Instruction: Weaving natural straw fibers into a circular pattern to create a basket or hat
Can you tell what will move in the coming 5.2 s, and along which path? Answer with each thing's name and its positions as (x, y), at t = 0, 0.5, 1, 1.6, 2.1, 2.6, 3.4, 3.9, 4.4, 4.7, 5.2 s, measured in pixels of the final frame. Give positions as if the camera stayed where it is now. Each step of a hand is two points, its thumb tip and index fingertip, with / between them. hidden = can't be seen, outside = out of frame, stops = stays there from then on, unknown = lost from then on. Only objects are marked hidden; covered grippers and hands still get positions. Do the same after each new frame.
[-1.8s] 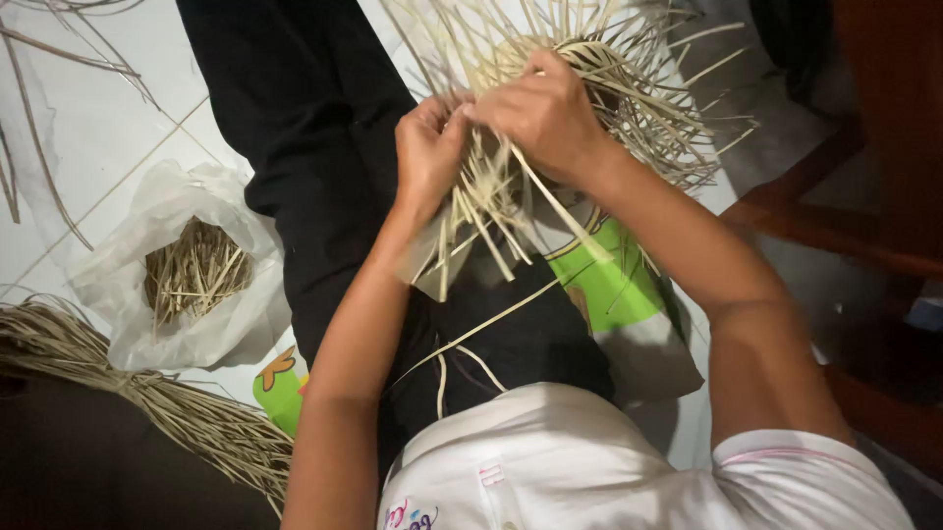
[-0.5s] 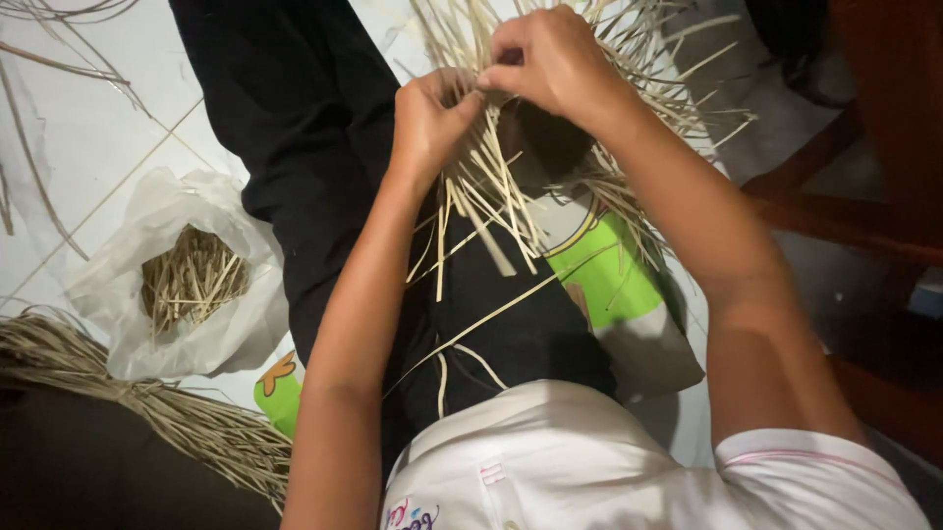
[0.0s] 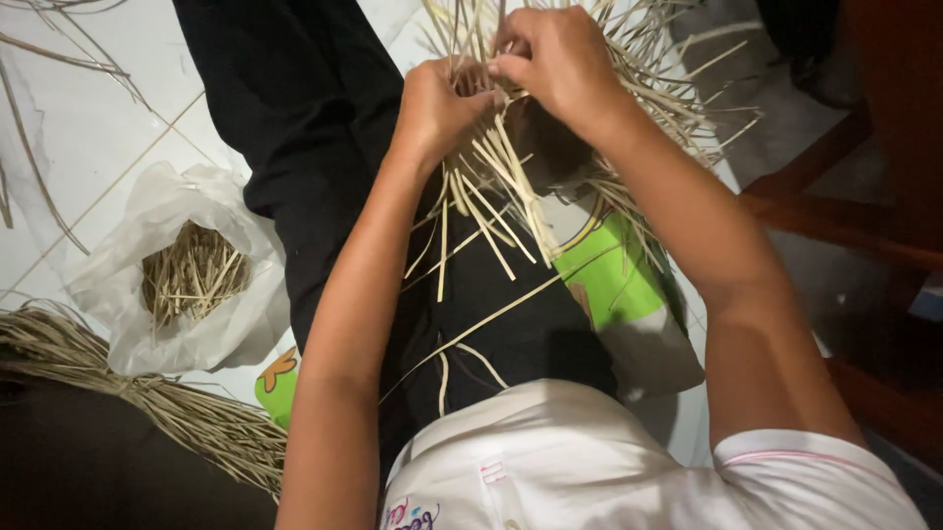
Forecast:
partly woven straw basket: (557, 106) (557, 100) (565, 98) (565, 99) (562, 102) (567, 104) (563, 102) (507, 163) stops
long single straw strip: (479, 324) (479, 324) (479, 324) (479, 324) (479, 324) (479, 324) (479, 324) (479, 324) (479, 324) (479, 324) (407, 374)
short straw offcut: hidden hidden hidden hidden (557, 147) (596, 184) (546, 222) (410, 309) (380, 273) hidden hidden
left hand: (500, 96)/(490, 94) (480, 96)/(472, 104) (497, 94)/(506, 70) (498, 70)/(482, 76) (499, 89)/(496, 90) (502, 86)/(487, 89) (487, 63)/(448, 72) (385, 267)/(411, 270) (381, 302)/(372, 281) (166, 299)/(181, 301) (114, 338)/(116, 324)
right hand: (493, 64)/(500, 46) (516, 58)/(521, 54) (510, 79)/(517, 77) (516, 120)/(547, 160) (598, 190)/(591, 186) (668, 258)/(662, 265) (545, 193)/(522, 221) (348, 423)/(343, 416) (354, 415)/(342, 421) (392, 374)/(370, 382) (450, 360)/(440, 343)

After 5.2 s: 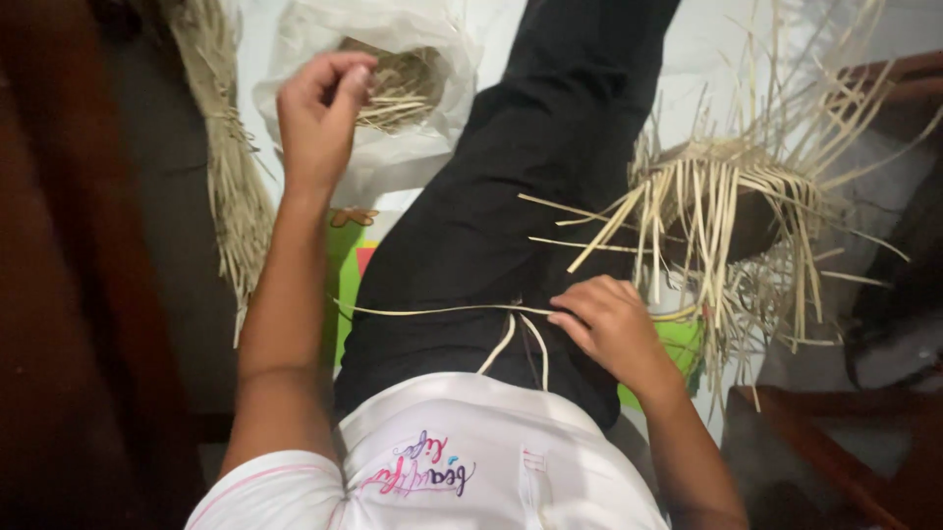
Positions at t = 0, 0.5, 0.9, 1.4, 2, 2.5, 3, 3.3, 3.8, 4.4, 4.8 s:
long single straw strip: (479, 306) (603, 292) (685, 269) (664, 226) (654, 209) (626, 179) (611, 178) (644, 214) (611, 214) (672, 264) (665, 154)
left hand: (359, 71)/(372, 63) (604, 294)/(613, 281) (543, 259)/(547, 262) (648, 236)/(645, 232) (665, 207)/(663, 198) (629, 167)/(631, 163) (600, 119)/(604, 113) (641, 187)/(654, 187) (609, 190)/(616, 186) (688, 294)/(699, 257) (579, 85)/(580, 92)
right hand: (550, 320)/(553, 302) (623, 303)/(618, 293) (872, 303)/(870, 298) (678, 241)/(708, 206) (660, 216)/(638, 231) (632, 227)/(609, 239) (625, 244)/(601, 259) (654, 253)/(636, 272) (630, 255)/(600, 275) (691, 266)/(686, 257) (762, 214)/(759, 223)

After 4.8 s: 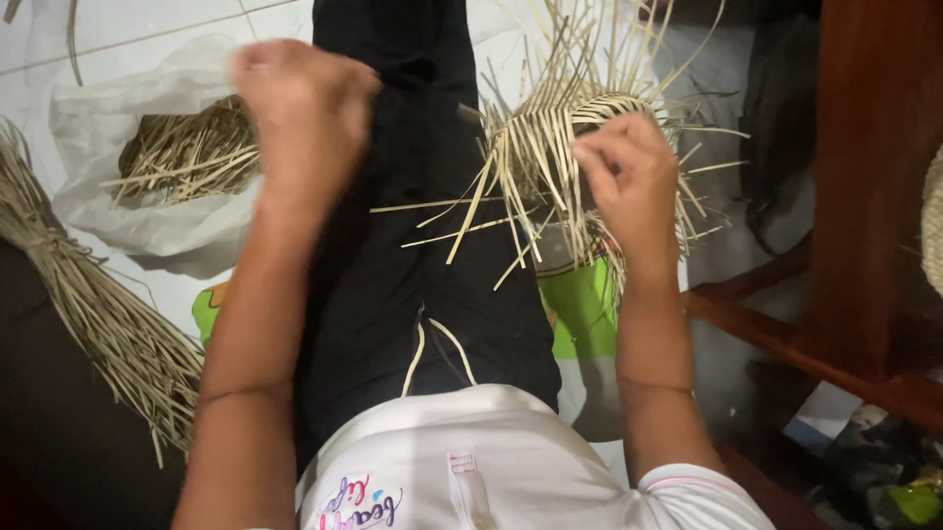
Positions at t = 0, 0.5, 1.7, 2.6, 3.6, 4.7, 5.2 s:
long single straw strip: (479, 118) (511, 141) (581, 103) hidden hidden hidden hidden
left hand: (357, 83)/(364, 89) (494, 158)/(495, 151) (515, 107)/(514, 115) (519, 111)/(525, 113) (512, 112)/(520, 111) (522, 103)/(526, 107) (525, 102)/(529, 103)
right hand: (579, 143)/(581, 153) (538, 143)/(542, 145) (662, 72)/(675, 69) (521, 108)/(520, 102) (522, 101)/(521, 96) (537, 85)/(543, 76) (541, 69)/(543, 65)

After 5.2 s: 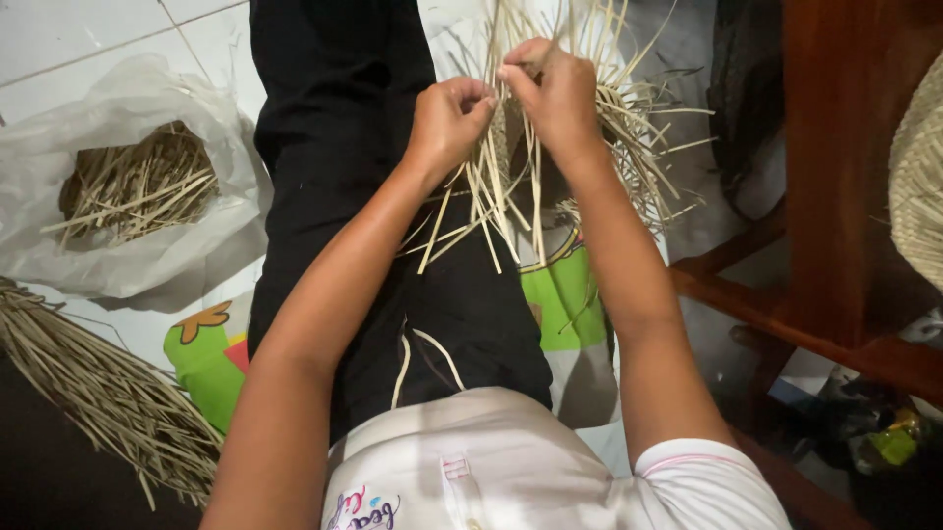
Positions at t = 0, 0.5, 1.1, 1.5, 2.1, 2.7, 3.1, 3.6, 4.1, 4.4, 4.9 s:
thin straw strip: hidden hidden hidden hidden hidden hidden hidden (565, 183) (557, 204) (563, 185) (543, 140)
left hand: (488, 101)/(493, 102) (497, 101)/(501, 105) (505, 95)/(498, 111) (509, 103)/(495, 115) (519, 96)/(507, 93) (521, 87)/(511, 92) (513, 98)/(493, 109) (506, 106)/(483, 111) (507, 108)/(482, 116) (510, 108)/(489, 116) (513, 108)/(495, 110)
right hand: (501, 68)/(502, 63) (512, 77)/(510, 73) (520, 80)/(513, 83) (521, 118)/(520, 114) (538, 114)/(538, 122) (519, 120)/(526, 145) (551, 167)/(546, 165) (589, 234)/(590, 242) (583, 246)/(580, 251) (595, 189)/(588, 200) (546, 165)/(548, 176)

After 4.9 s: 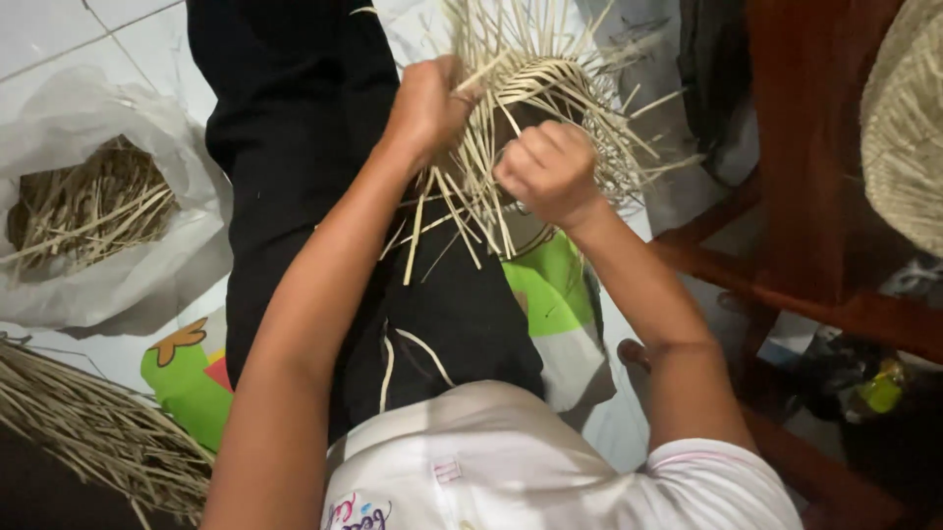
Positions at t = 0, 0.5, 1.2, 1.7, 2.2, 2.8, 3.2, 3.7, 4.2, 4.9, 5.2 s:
partly woven straw basket: (538, 110) (523, 115) (501, 129) (501, 129) (501, 129) (501, 129) (501, 129) (514, 125) (524, 123) stops
thin straw strip: (510, 121) (541, 152) (590, 200) (435, 202) (425, 196) (411, 174) (429, 141) (400, 91) hidden hidden hidden
left hand: (479, 89)/(461, 93) (430, 25)/(429, 49) (445, 203)/(443, 204) (397, 235)/(401, 251) (393, 222)/(397, 237) (373, 194)/(380, 197) (399, 156)/(398, 152) (371, 140)/(371, 126) (441, 108)/(436, 93) (430, 101)/(432, 102) (434, 101)/(433, 106)
right hand: (515, 148)/(519, 158) (644, 116)/(625, 95) (462, 180)/(445, 172) (658, 31)/outside (440, 162)/(429, 159) (615, 48)/(602, 46) (468, 140)/(458, 128) (467, 122)/(467, 119) (474, 119)/(475, 117) (471, 105)/(482, 88) (443, 96)/(449, 77)

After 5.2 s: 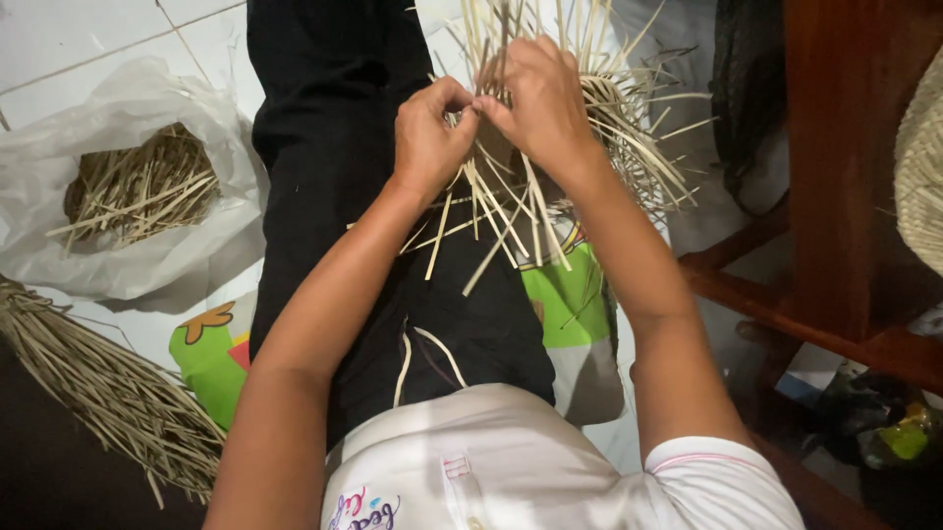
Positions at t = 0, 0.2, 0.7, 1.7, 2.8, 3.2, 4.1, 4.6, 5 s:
left hand: (470, 108)/(468, 112) (466, 109)/(473, 109) (470, 103)/(482, 102) (483, 96)/(481, 111) (499, 109)/(486, 98) (522, 109)/(518, 117) (516, 111)/(501, 119) (521, 110)/(510, 114) (526, 105)/(511, 95)
right hand: (478, 104)/(486, 86) (478, 110)/(473, 103) (482, 92)/(486, 89) (486, 66)/(491, 71) (568, 135)/(571, 143) (561, 127)/(564, 112) (577, 105)/(555, 84) (558, 42)/(565, 40) (532, 100)/(531, 89)

